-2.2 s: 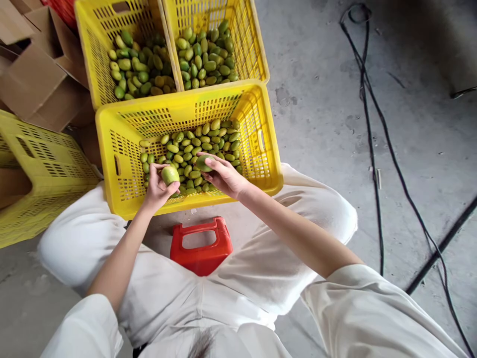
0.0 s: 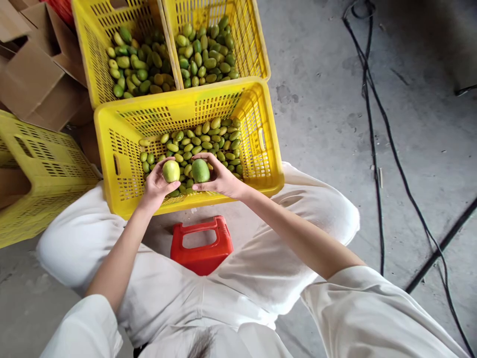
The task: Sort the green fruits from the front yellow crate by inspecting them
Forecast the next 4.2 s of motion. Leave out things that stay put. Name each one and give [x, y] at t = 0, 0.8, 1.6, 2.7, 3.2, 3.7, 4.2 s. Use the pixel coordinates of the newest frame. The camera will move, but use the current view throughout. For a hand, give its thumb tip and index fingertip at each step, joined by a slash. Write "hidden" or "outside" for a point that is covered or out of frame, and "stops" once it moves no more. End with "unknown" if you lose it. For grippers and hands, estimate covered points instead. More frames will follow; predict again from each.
pale yellow-green mango: [171, 171] [174, 172] [174, 173] [167, 173] [159, 174] [162, 171] [156, 174]
dark green mango: [200, 170] [198, 166] [199, 168] [209, 168] [208, 166] [214, 169] [211, 164]
left hand: [179, 183]/[171, 161] [186, 185]/[175, 156] [185, 185]/[177, 161] [163, 166]/[168, 162] [168, 172]/[165, 168] [155, 165]/[162, 161] [152, 164]/[158, 162]
right hand: [192, 194]/[194, 160] [195, 184]/[192, 152] [200, 181]/[196, 154] [209, 152]/[201, 159] [209, 160]/[209, 160] [207, 168]/[210, 161] [217, 158]/[206, 152]

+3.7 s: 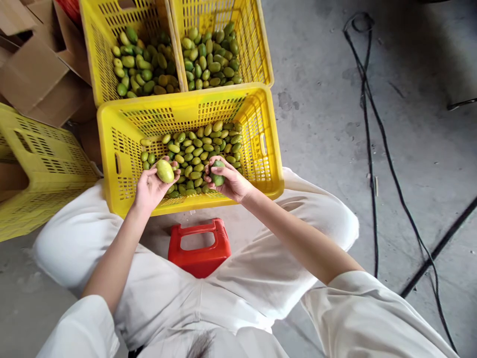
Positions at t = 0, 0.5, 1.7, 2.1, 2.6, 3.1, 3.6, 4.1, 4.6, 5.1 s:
pale yellow-green mango: [165, 171] [159, 174] [154, 164] [149, 164] [147, 165] [152, 164] [152, 166] [155, 174] [165, 171] [162, 169]
dark green mango: [218, 172] [214, 166] [222, 162] [239, 157] [243, 157] [241, 152] [241, 154] [233, 157] [227, 164] [228, 161]
left hand: [158, 165]/[165, 162] [156, 164]/[161, 163] [156, 161]/[154, 152] [143, 154]/[148, 154] [147, 160]/[147, 154] [147, 159]/[149, 151] [144, 159]/[151, 151] [157, 164]/[159, 163] [162, 165]/[166, 157] [157, 161]/[164, 157]
right hand: [211, 170]/[213, 163] [220, 161]/[209, 154] [227, 155]/[221, 147] [240, 146]/[240, 146] [245, 149]/[241, 140] [237, 136]/[237, 137] [241, 143]/[240, 140] [241, 147]/[232, 141] [224, 156]/[222, 151] [227, 149]/[223, 148]

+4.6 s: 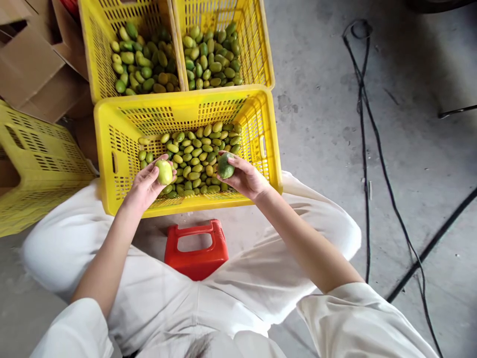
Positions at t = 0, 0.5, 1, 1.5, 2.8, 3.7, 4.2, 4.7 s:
pale yellow-green mango: [163, 172] [160, 170] [157, 167] [158, 167] [152, 171] [156, 175] stops
left hand: [160, 165]/[165, 158] [155, 161]/[163, 158] [154, 164]/[157, 160] [153, 164]/[158, 155] [157, 166]/[154, 162] [160, 168]/[160, 166] [155, 167]/[166, 158] [165, 173]/[163, 164]
right hand: [224, 158]/[222, 153] [228, 151]/[223, 150] [225, 154]/[222, 151] [233, 154]/[224, 150] [220, 164]/[220, 152] [216, 165]/[214, 155] [224, 153]/[219, 151] [217, 161]/[215, 157]

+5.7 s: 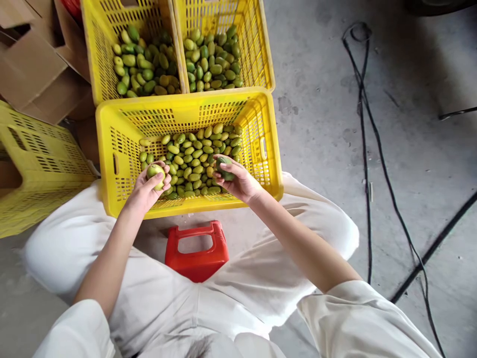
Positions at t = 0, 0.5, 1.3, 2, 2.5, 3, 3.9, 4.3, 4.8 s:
pale yellow-green mango: [156, 176] [161, 174] [163, 173] [155, 179] [155, 174] [155, 172] [150, 170] [140, 175] [129, 179]
dark green mango: [225, 169] [225, 164] [227, 172] [228, 175] [230, 169] [230, 167] [238, 159] [225, 182] [152, 64]
left hand: [164, 173]/[161, 166] [159, 169]/[161, 164] [159, 168]/[161, 163] [152, 158]/[159, 173] [163, 169]/[159, 163] [150, 161]/[157, 162] [152, 161]/[150, 161] [135, 163]/[141, 165] [125, 167]/[129, 169]
right hand: [218, 164]/[216, 157] [228, 153]/[221, 152] [221, 159]/[221, 159] [219, 166]/[224, 161] [229, 150]/[223, 157] [222, 160]/[224, 157] [236, 147]/[235, 146] [222, 175]/[221, 172] [169, 56]/[151, 61]

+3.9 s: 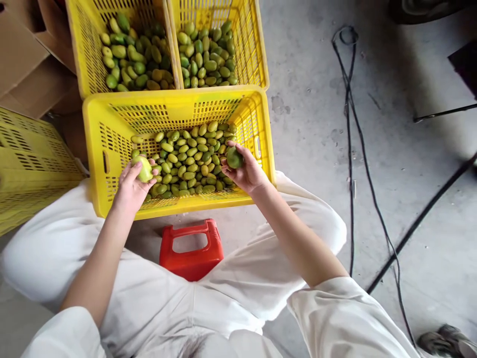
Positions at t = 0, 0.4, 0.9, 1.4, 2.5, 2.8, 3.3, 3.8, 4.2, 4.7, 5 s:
pale yellow-green mango: [143, 169] [132, 174] [121, 179] [158, 165] hidden hidden hidden hidden hidden hidden hidden
dark green mango: [233, 158] [220, 180] [144, 56] hidden hidden hidden hidden hidden hidden hidden hidden
left hand: [145, 159]/[143, 160] [127, 161]/[133, 163] [115, 166]/[121, 168] [158, 156]/[159, 154] [194, 181]/[189, 175] [190, 179]/[183, 179] [181, 181]/[176, 189] [184, 185]/[179, 192] [184, 185]/[177, 191] [182, 178]/[180, 181] [185, 171]/[181, 171]
right hand: [232, 145]/[230, 145] [217, 173]/[216, 171] [162, 48]/[143, 52] [224, 183]/[222, 186] unknown

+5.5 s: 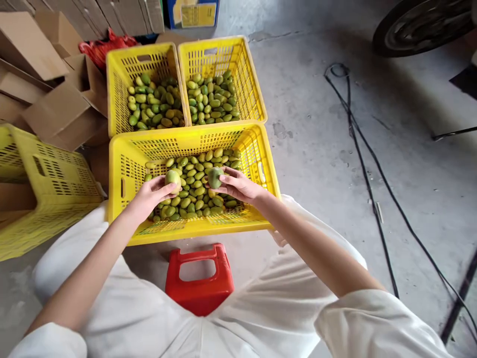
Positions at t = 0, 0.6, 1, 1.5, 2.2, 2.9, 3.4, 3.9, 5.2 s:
pale yellow-green mango: [173, 180] [177, 182] [167, 190] [172, 194] [171, 194] [174, 192] [176, 194] [177, 193] [174, 190]
dark green mango: [215, 178] [209, 185] [219, 188] [219, 191] [217, 198] [218, 198] [215, 194] [219, 195] [224, 195]
left hand: [179, 185]/[174, 181] [179, 182]/[176, 180] [169, 177]/[173, 187] [182, 184]/[181, 186] [186, 190]/[179, 187] [187, 193]/[183, 189] [180, 184]/[180, 185] [178, 183]/[183, 185] [188, 194]/[182, 186]
right hand: [217, 177]/[217, 174] [210, 182]/[208, 178] [213, 174]/[215, 186] [213, 177]/[212, 186] [204, 183]/[209, 192] [208, 176]/[211, 192] [204, 190]/[209, 187] [210, 180]/[209, 186] [211, 185]/[217, 183]

